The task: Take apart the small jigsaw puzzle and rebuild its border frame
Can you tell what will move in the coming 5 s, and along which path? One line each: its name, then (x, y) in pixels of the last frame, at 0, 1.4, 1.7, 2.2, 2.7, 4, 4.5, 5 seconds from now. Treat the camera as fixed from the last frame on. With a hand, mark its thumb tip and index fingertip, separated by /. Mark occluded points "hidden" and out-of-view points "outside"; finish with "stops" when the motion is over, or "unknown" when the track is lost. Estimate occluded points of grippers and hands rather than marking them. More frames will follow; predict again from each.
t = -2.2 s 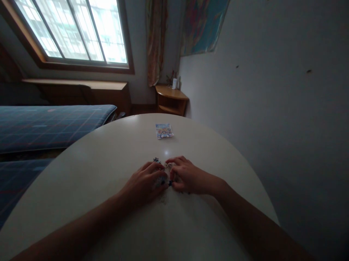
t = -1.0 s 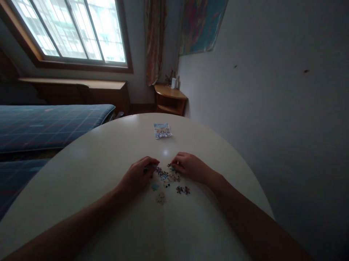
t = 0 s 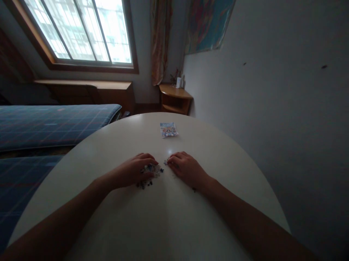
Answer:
pile of small jigsaw pieces: (157, 172) (174, 175) (181, 176) (151, 159) (137, 156) (141, 154) (135, 158) (131, 149)
left hand: (154, 174)/(159, 167) (168, 196)/(175, 164) (185, 224)/(196, 187) (172, 168)/(176, 157) (177, 170)/(181, 158) (151, 144)/(154, 143) (124, 130)/(136, 135) (123, 129)/(132, 133)
right hand: (170, 164)/(168, 163) (187, 144)/(180, 145) (183, 142)/(179, 146) (181, 145)/(176, 149) (189, 144)/(183, 144) (172, 162)/(170, 147) (126, 187)/(138, 146) (125, 159)/(131, 142)

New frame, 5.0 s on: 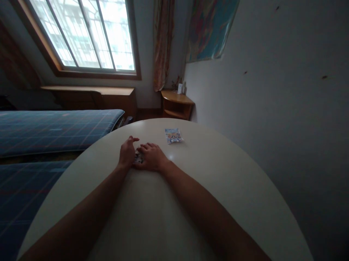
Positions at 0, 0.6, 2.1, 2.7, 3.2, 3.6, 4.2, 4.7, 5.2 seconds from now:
pile of small jigsaw pieces: (139, 156) (151, 154) (149, 152) (171, 165) (169, 168) (170, 167) (166, 171) stops
left hand: (130, 136)/(139, 140) (158, 157)/(156, 147) (156, 151)/(148, 140) (174, 172)/(176, 159) (169, 179)/(170, 173) (172, 175)/(172, 176) (152, 153)/(151, 155) (164, 162)/(164, 159) (162, 162)/(161, 162)
right hand: (132, 166)/(137, 149) (188, 151)/(188, 157) (180, 172)/(179, 156) (179, 175)/(178, 155) (177, 173)/(173, 167) (179, 167)/(177, 167) (189, 156)/(187, 155) (180, 175)/(180, 170) (184, 157)/(184, 157)

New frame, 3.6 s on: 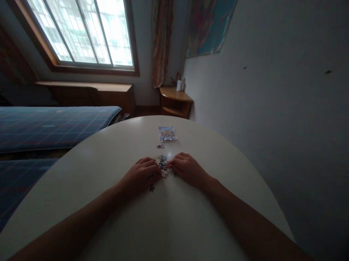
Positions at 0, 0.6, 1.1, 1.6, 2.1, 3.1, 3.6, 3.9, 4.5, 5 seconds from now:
pile of small jigsaw pieces: (161, 166) (157, 169) (158, 169) (156, 170) (156, 170) (156, 170) (158, 170) (156, 171) stops
left hand: (161, 174)/(161, 175) (142, 151)/(141, 153) (154, 161)/(155, 157) (152, 161)/(152, 160) (142, 154)/(145, 155) (142, 152)/(143, 154) (155, 160)/(155, 158) (154, 161)/(155, 161) (149, 160)/(152, 158) (147, 163)/(150, 161)
right hand: (169, 166)/(168, 166) (181, 155)/(180, 153) (170, 174)/(170, 169) (176, 156)/(175, 156) (165, 177)/(162, 160) (180, 154)/(182, 155) (169, 165)/(166, 159) (166, 172)/(162, 163) (164, 176)/(161, 172) (163, 174)/(163, 173)

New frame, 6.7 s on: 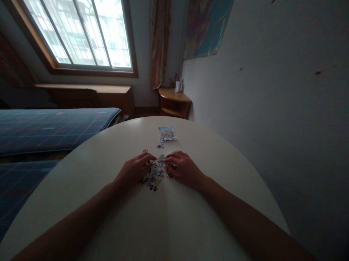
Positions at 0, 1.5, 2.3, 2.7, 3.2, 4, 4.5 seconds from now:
left hand: (151, 162)/(156, 161) (156, 180)/(158, 176) (153, 167)/(154, 168) (148, 171)/(147, 172) (146, 166)/(146, 169) (137, 178)/(136, 179) (134, 163)/(139, 165)
right hand: (166, 167)/(163, 163) (165, 171)/(162, 169) (168, 164)/(167, 162) (167, 165)/(166, 163) (151, 188)/(150, 186) (160, 173)/(160, 172) (161, 173)/(160, 168)

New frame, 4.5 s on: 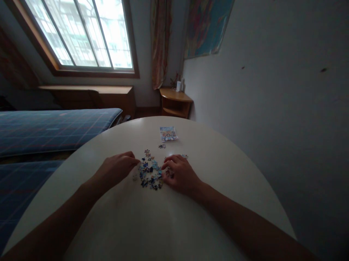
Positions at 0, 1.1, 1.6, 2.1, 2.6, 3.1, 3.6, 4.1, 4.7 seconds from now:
pile of small jigsaw pieces: (153, 173) (153, 174) (158, 171) (160, 168) (166, 154) (171, 156) (164, 154) (162, 154) (168, 153)
left hand: (136, 163)/(141, 165) (135, 162)/(135, 165) (155, 172)/(153, 156) (159, 171)/(155, 155) (165, 156)/(159, 145) (158, 148)/(159, 145) (153, 152)/(153, 146) (149, 153)/(151, 148) (155, 149)/(157, 149)
right hand: (163, 173)/(162, 169) (164, 170)/(167, 169) (159, 178)/(163, 157) (160, 175)/(161, 159) (174, 158)/(170, 154) (155, 198)/(150, 194) (173, 159)/(173, 147) (178, 158)/(175, 151) (188, 145)/(183, 143)

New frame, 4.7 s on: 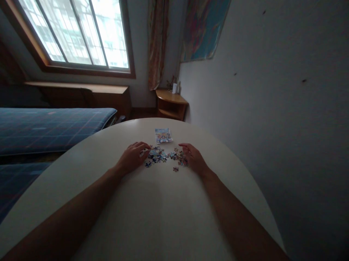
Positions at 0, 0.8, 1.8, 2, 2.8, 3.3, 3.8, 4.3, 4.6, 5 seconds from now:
left hand: (149, 151)/(151, 150) (158, 162)/(163, 159) (157, 161)/(162, 160) (157, 161)/(159, 160) (158, 160)/(160, 156) (158, 170)/(163, 169) (161, 165)/(164, 161) (154, 157)/(158, 151) (160, 162)/(163, 162) (159, 167)/(163, 167)
right hand: (182, 148)/(177, 145) (170, 166)/(166, 158) (163, 168)/(160, 157) (165, 171)/(161, 164) (169, 168)/(163, 169) (174, 163)/(170, 163) (177, 158)/(174, 156) (170, 170)/(169, 170) (170, 173)/(169, 170) (167, 169)/(168, 168)

